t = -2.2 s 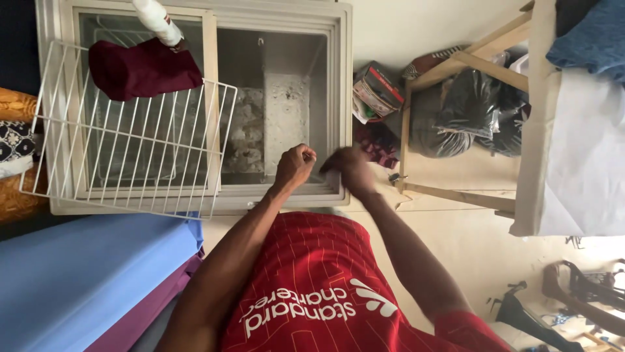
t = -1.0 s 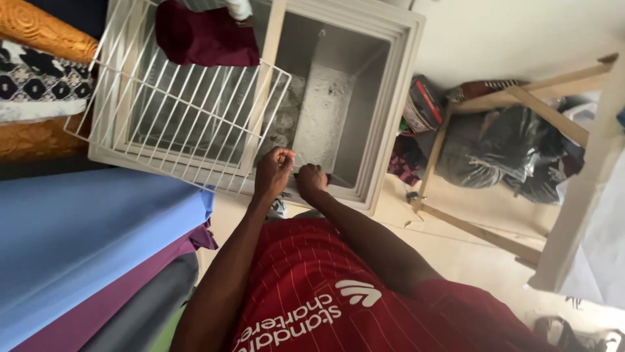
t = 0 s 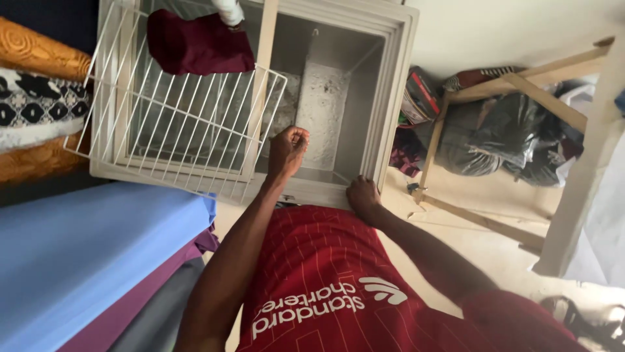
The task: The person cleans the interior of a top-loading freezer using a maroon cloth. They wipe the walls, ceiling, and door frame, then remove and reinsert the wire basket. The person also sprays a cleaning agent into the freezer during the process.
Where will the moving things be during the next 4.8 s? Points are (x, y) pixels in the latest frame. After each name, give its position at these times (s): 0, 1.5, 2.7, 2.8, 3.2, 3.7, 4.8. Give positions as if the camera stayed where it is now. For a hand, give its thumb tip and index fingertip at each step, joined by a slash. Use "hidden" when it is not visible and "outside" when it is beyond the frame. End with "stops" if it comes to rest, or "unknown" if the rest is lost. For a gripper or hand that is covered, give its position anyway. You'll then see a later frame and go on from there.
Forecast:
small maroon cloth: hidden (338, 173) (303, 187) (298, 186) (323, 188) (292, 188) (398, 172)
left hand: (305, 136)/(307, 136) (326, 159)/(321, 160) (282, 160)/(285, 158) (277, 167)/(280, 164) (254, 166)/(257, 163) (260, 169)/(263, 167) (340, 155)/(342, 155)
right hand: (353, 206)/(349, 196) (336, 176)/(333, 170) (309, 193)/(304, 193) (304, 191)/(299, 191) (328, 192)/(321, 193) (297, 192)/(293, 191) (397, 176)/(396, 164)

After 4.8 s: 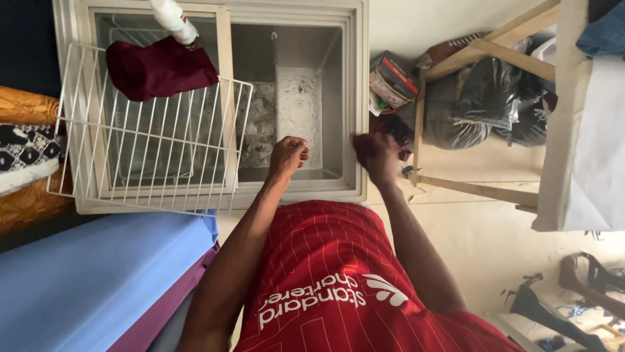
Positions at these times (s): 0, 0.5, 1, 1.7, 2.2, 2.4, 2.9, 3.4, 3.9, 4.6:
small maroon cloth: (362, 148) (361, 198) (340, 138) (294, 113) (290, 99) (288, 107) (288, 98) (278, 86) (298, 121) (280, 96)
left hand: (303, 144)/(305, 144) (308, 145)/(311, 145) (323, 128)/(322, 133) (291, 101)/(288, 107) (290, 96)/(272, 87) (303, 111)/(294, 97) (302, 99)/(300, 88) (289, 78)/(277, 72) (311, 127)/(312, 113) (293, 96)/(281, 85)
right hand: (362, 151)/(359, 140) (368, 197)/(365, 194) (358, 136)/(344, 132) (318, 53)/(318, 53) (295, 59)/(297, 53) (296, 50)/(301, 39) (296, 51)/(302, 43) (300, 60)/(307, 55) stops

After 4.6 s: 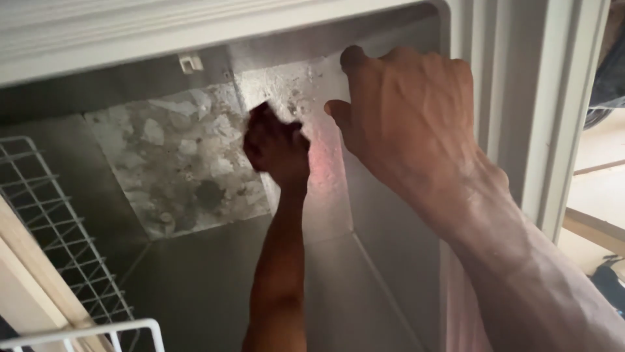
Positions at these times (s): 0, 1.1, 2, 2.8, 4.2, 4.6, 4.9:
small maroon cloth: (270, 135) (262, 151) (266, 146) (321, 225) hidden (326, 116) (375, 188)
left hand: (299, 129)/(267, 109) (271, 148)/(240, 135) (269, 137)/(247, 128) (334, 215)/(304, 215) (350, 102)/(354, 103) (324, 93)/(342, 92) (367, 166)/(372, 131)
right hand: (331, 104)/(361, 76) (314, 148)/(347, 111) (306, 159)/(326, 118) (284, 158)/(306, 114) (312, 105)/(335, 70) (329, 55)/(357, 28) outside

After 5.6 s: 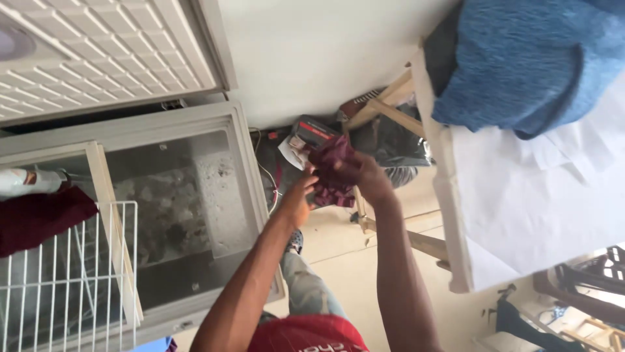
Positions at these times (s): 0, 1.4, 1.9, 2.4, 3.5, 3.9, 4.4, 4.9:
small maroon cloth: (335, 163) (325, 209) (259, 213) (261, 189) (191, 255) (81, 288) (89, 289) (89, 277)
larger maroon cloth: (41, 220) (41, 220) (41, 220) (41, 220) (41, 220) (41, 220) (37, 225) (115, 262)
left hand: (306, 173)/(311, 172) (245, 233)/(255, 227) (181, 277)/(193, 270) (181, 277)/(194, 271) (124, 284)/(133, 281) (18, 336)/(8, 330) (5, 339)/(11, 330) (58, 280)/(73, 265)
right hand: (340, 168)/(340, 162) (326, 227)/(320, 205) (253, 244)/(237, 226) (261, 220)/(247, 198) (153, 295)/(154, 272) (59, 297)/(51, 272) (24, 300)/(11, 272) (17, 306)/(14, 297)

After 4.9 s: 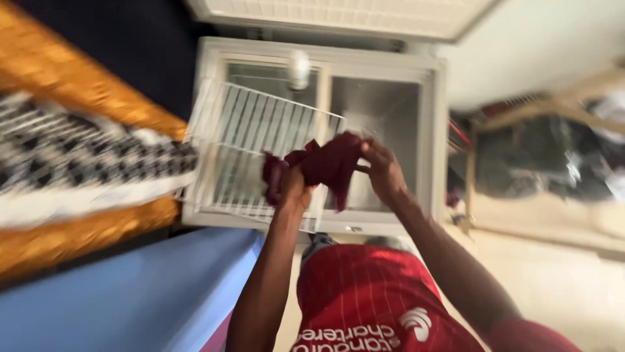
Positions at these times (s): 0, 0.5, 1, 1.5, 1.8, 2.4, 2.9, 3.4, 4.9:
larger maroon cloth: (330, 164) (438, 178) (432, 151) (432, 92) (432, 143) (415, 85) (360, 85) (373, 85) (330, 79)
left hand: (302, 160)/(308, 154) (407, 181)/(410, 186) (432, 169)/(434, 174) (419, 146)/(424, 147) (409, 139)/(412, 142) (377, 121)/(378, 120) (370, 119)/(368, 112) (368, 62)/(361, 60) (348, 105)/(350, 103)
right hand: (363, 147)/(352, 143) (443, 172)/(449, 157) (425, 155)/(447, 132) (431, 99)/(454, 75) (431, 143)/(449, 121) (413, 87)/(413, 71) (358, 88)/(352, 69) (355, 87)/(356, 71) (326, 87)/(314, 72)

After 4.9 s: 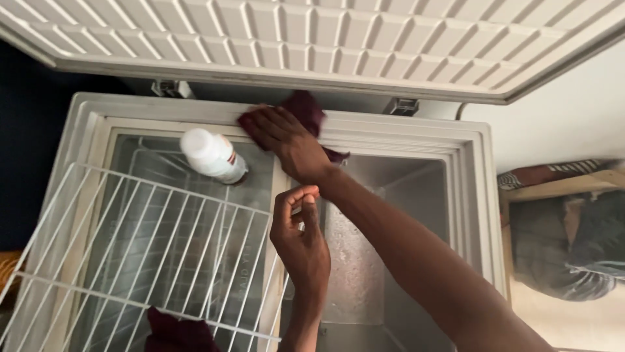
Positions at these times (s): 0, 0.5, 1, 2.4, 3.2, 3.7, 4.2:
larger maroon cloth: (291, 121) (360, 132) (454, 142) (495, 132) (523, 149) (500, 116) (522, 167)
left hand: (309, 195)/(315, 189) (325, 192)/(330, 189) (390, 205)/(395, 202) (469, 273)/(472, 278) (514, 282)/(508, 282) (508, 287)/(501, 288) (557, 331)/(543, 327)
right hand: (275, 142)/(247, 118) (340, 154)/(318, 133) (433, 175)/(435, 135) (496, 150)/(529, 103) (527, 167)/(545, 156) (479, 150)/(483, 113) (512, 180)/(510, 161)

